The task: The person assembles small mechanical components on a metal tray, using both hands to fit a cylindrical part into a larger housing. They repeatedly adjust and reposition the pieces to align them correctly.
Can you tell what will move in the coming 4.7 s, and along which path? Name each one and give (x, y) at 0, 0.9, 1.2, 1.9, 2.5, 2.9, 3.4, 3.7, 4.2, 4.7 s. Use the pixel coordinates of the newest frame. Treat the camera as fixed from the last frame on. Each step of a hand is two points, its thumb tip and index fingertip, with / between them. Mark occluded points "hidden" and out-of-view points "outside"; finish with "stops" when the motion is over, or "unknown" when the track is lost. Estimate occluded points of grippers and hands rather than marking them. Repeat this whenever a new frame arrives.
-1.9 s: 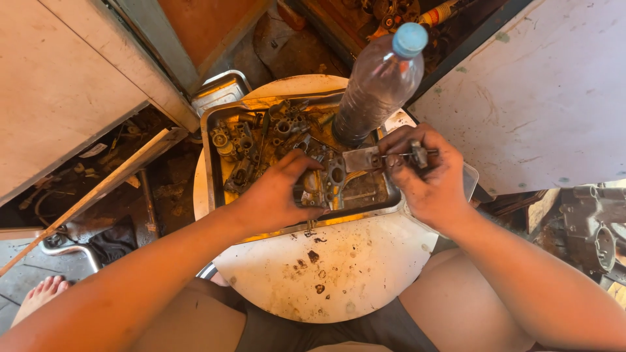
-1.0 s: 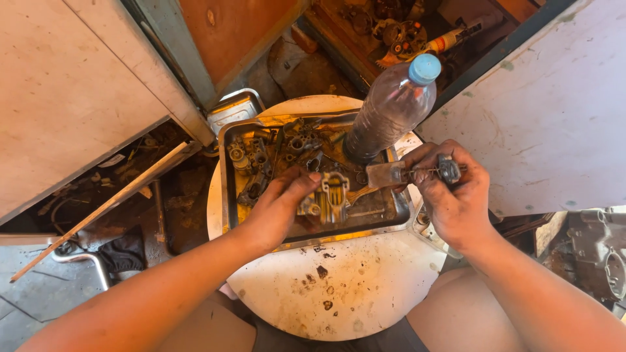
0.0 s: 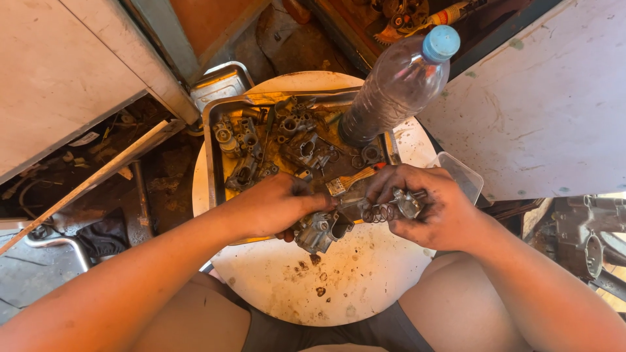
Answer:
throttle slide with spring and cap: (381, 208) (376, 217) (371, 234) (381, 218) (365, 227) (351, 229) (346, 219) (347, 208) (342, 216) (340, 215)
left hand: (331, 206)/(307, 223) (332, 202)/(307, 212) (334, 202)/(313, 197) (327, 200)/(310, 195) (324, 197)/(308, 197) (332, 198)/(314, 201) (331, 198)/(312, 205) (330, 193)/(314, 209) (331, 189)/(306, 206) (332, 191)/(316, 191)
right hand: (379, 212)/(381, 202) (375, 227)/(374, 213) (370, 248)/(370, 231) (378, 235)/(377, 213) (361, 243)/(366, 220) (343, 234)/(344, 215) (359, 235)/(334, 189) (363, 218)/(350, 202) (349, 233)/(345, 219) (345, 223)/(338, 217)

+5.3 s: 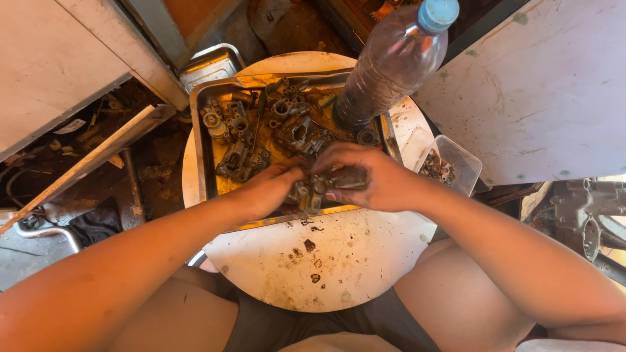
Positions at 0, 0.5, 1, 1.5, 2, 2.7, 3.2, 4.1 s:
metal carburetor body: (309, 192) (303, 194) (291, 196) (287, 200) (290, 202) (292, 203) stops
throttle slide with spring and cap: (342, 180) (327, 184) (308, 192) (300, 194) stops
left hand: (306, 174)/(314, 176) (292, 173)/(300, 172) (302, 200)/(301, 179) (302, 208)/(303, 178) (301, 208)/(303, 178) (300, 208)/(307, 181) (304, 207)/(305, 187) (306, 207)/(307, 186)
right hand: (326, 194)/(311, 172) (314, 200)/(299, 178) (308, 216)/(312, 175) (312, 206)/(315, 194) (312, 200)/(316, 189) (308, 201)/(309, 187) (312, 200)/(311, 189) (337, 198)/(335, 186)

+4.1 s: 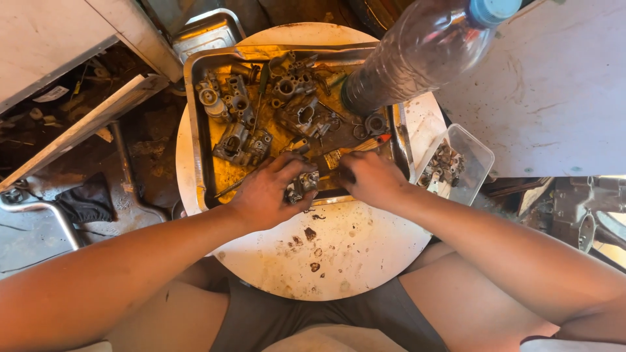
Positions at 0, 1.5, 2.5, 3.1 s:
right hand: (342, 185)/(339, 171) (320, 183)/(312, 182) (319, 185)/(314, 182) (317, 191)/(315, 178)

